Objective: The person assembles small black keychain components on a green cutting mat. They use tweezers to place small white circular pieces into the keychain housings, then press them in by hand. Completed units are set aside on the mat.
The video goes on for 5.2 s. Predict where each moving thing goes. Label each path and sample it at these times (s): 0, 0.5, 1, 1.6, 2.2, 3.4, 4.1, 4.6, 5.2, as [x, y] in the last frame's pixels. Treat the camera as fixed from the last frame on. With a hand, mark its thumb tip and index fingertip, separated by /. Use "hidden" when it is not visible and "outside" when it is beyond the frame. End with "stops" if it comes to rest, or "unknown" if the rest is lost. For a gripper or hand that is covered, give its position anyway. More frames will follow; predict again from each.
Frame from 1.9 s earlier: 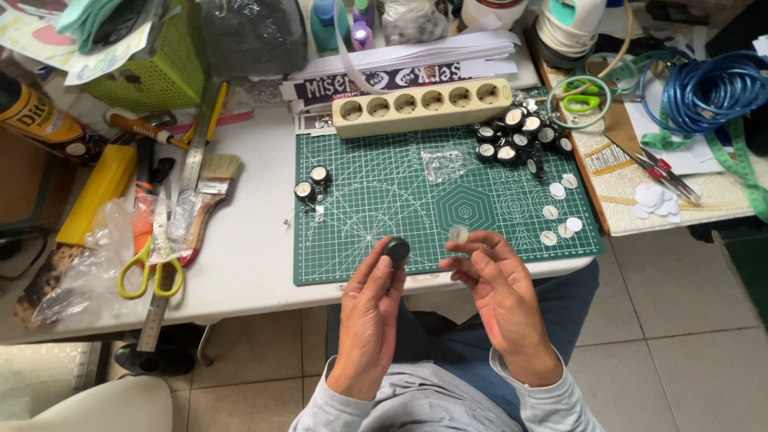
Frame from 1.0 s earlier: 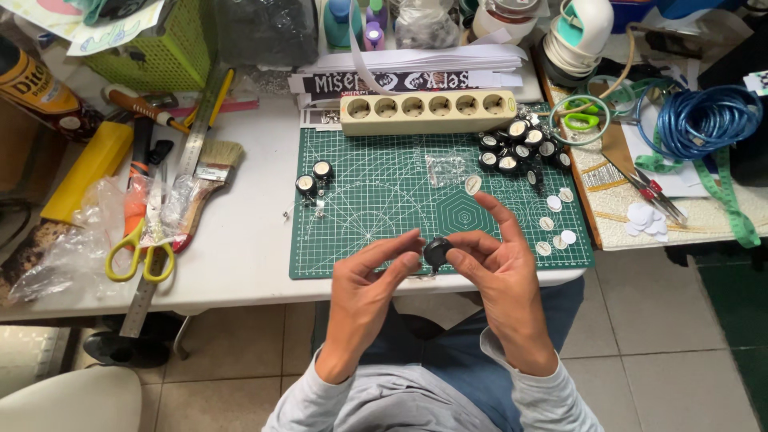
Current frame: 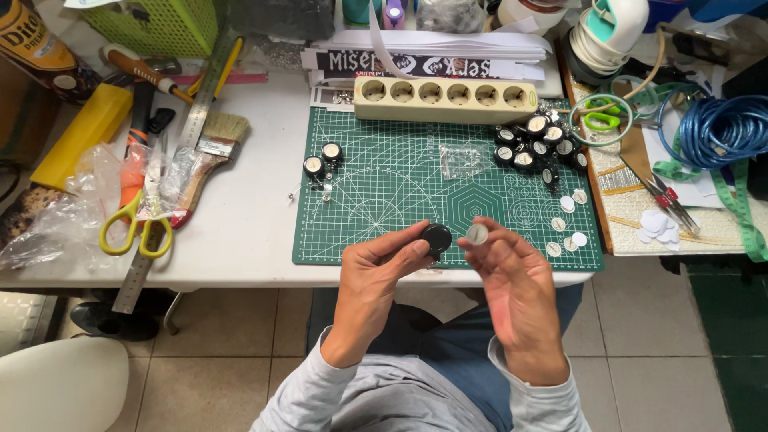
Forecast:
small white round sticker: [476, 234] [453, 247] [448, 252] stops
left hand: [421, 245]/[426, 221] [428, 250]/[432, 224] [425, 250]/[434, 228] [427, 252]/[435, 231] [433, 262]/[433, 233] stops
right hand: [501, 245]/[489, 237] [468, 254]/[463, 255] [462, 258]/[459, 257] [461, 257]/[458, 256] [459, 258]/[456, 256] stops

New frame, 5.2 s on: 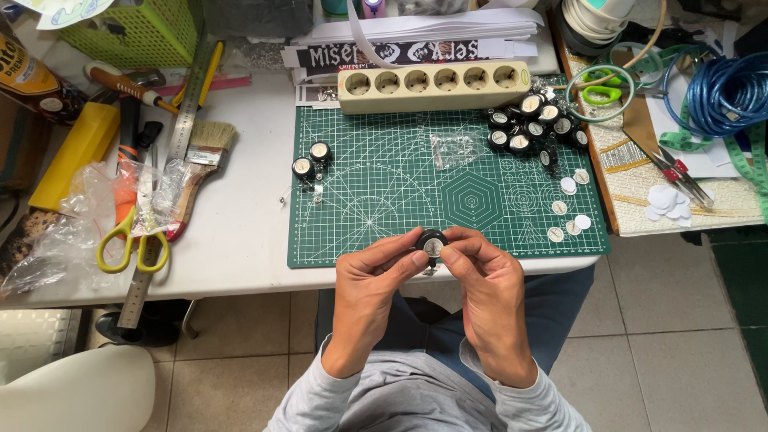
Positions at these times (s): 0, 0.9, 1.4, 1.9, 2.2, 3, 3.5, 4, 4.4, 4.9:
right hand: [448, 255]/[443, 253] [444, 258]/[441, 255] [446, 254]/[441, 253] [445, 253]/[440, 253] [447, 253]/[441, 254] [432, 252]/[435, 226] [434, 249]/[430, 238] [431, 251]/[427, 229] [431, 249]/[429, 227] [429, 253]/[424, 236]

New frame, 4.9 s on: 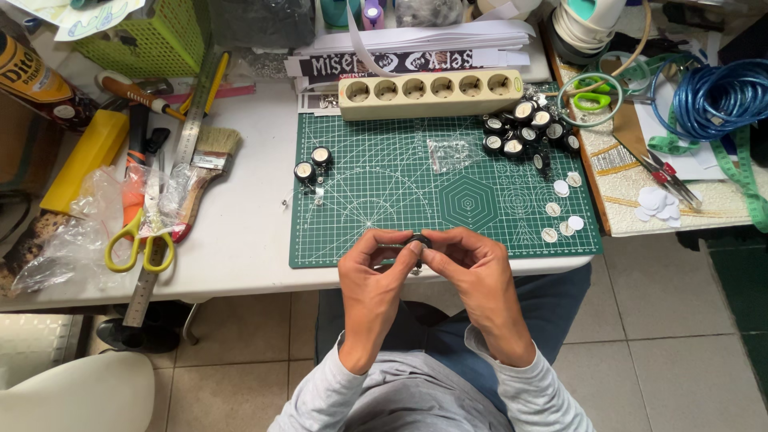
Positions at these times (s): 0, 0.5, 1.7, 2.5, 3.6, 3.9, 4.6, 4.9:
black round badge reel: [419, 244] [422, 242] [420, 241] [423, 242] [388, 246] [412, 184] [385, 118] [390, 116]
small white round sticker: [421, 243] [422, 246] [420, 242] [423, 243] [414, 196] [412, 184] [384, 116] [387, 113]
left hand: [416, 245]/[412, 238] [419, 245]/[418, 226] [409, 245]/[411, 224] [411, 248]/[413, 225] [378, 244]/[378, 228] [364, 203]/[366, 183] [370, 187]/[370, 177] [382, 193]/[382, 181]
right hand: [426, 252]/[421, 235] [432, 242]/[428, 233] [440, 239]/[427, 228] [439, 238]/[424, 229] [398, 243]/[395, 235] [422, 182]/[418, 174] [399, 113]/[398, 105] [384, 123]/[387, 99]

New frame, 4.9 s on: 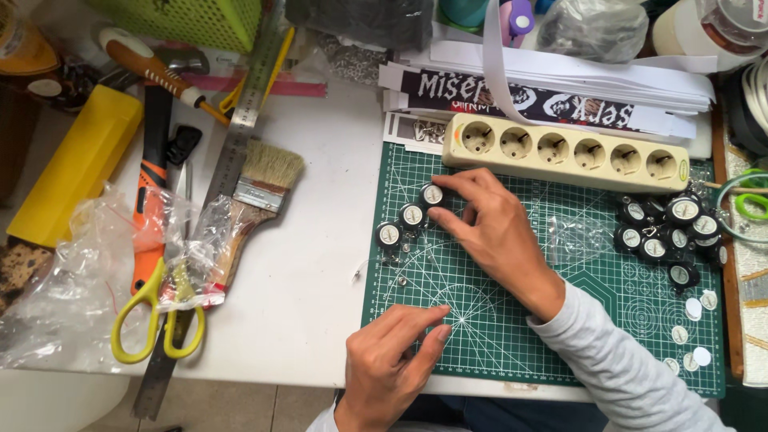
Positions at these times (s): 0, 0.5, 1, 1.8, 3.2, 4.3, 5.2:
black round badge reel: [433, 194] [393, 216] stops
small white round sticker: [432, 193] [392, 215] stops
black round badge reel: [629, 239] [629, 239] [629, 239] [679, 260] [619, 403] [591, 386] [589, 387]
left hand: [444, 326]/[444, 309] [394, 332]/[394, 317] [626, 304]/[620, 273] [667, 277]/[682, 236] outside/[624, 376] [588, 412]/[582, 342] [583, 414]/[582, 344]
right hand: [434, 214]/[436, 179] [464, 323]/[458, 276] [596, 380]/[594, 354] [600, 394]/[601, 373] [598, 416]/[611, 371] [592, 418]/[599, 374] [590, 419]/[595, 378]

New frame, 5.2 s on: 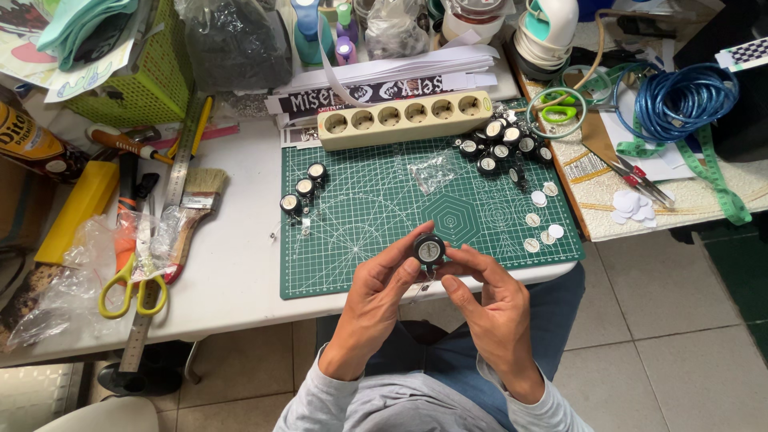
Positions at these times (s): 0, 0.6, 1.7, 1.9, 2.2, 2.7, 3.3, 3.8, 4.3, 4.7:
black round badge reel: [428, 250] [428, 250] [423, 242] [421, 243] [406, 245] [411, 237] [406, 237] [414, 246] [411, 246] [409, 250]
red-handled metal tweezer snips: [638, 180] [638, 180] [638, 180] [638, 180] [638, 180] [641, 162] [684, 132] [490, 258] [470, 282] [465, 295]
left hand: [417, 263]/[430, 226] [415, 263]/[429, 228] [412, 256]/[424, 232] [407, 253]/[418, 231] [393, 251]/[407, 231] [394, 251]/[400, 214] [390, 252]/[400, 215] [403, 263]/[405, 223] [404, 266]/[403, 226] [413, 272]/[404, 223]
right hand: [444, 282]/[446, 252] [443, 282]/[445, 252] [438, 275]/[440, 245] [439, 274]/[441, 245] [535, 243]/[532, 233] [623, 174]/[643, 155] [677, 140]/[694, 130] [478, 268]/[481, 234] [447, 285]/[450, 252] [436, 294]/[447, 262]

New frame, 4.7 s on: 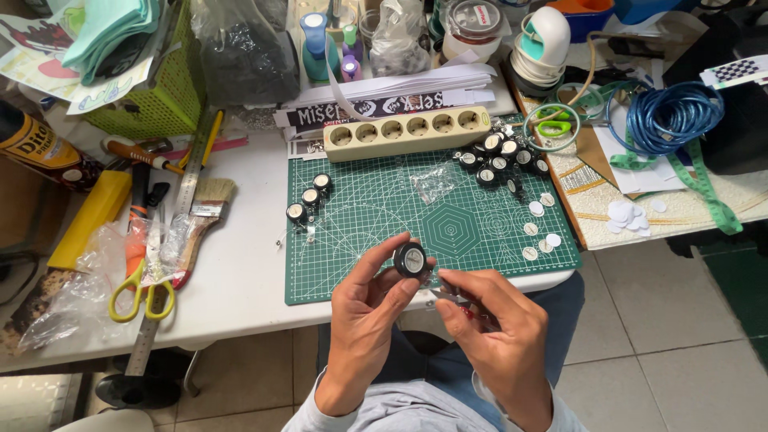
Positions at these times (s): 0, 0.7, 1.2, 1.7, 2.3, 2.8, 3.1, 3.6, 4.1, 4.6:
black round badge reel: [410, 260] [414, 267] [414, 269] [414, 270] [413, 273] [412, 271] [411, 270] [411, 269] [410, 283] [411, 293]
left hand: [414, 281]/[406, 234] [419, 286]/[407, 247] [419, 288]/[407, 248] [419, 291]/[406, 252] [419, 292]/[403, 258] unknown

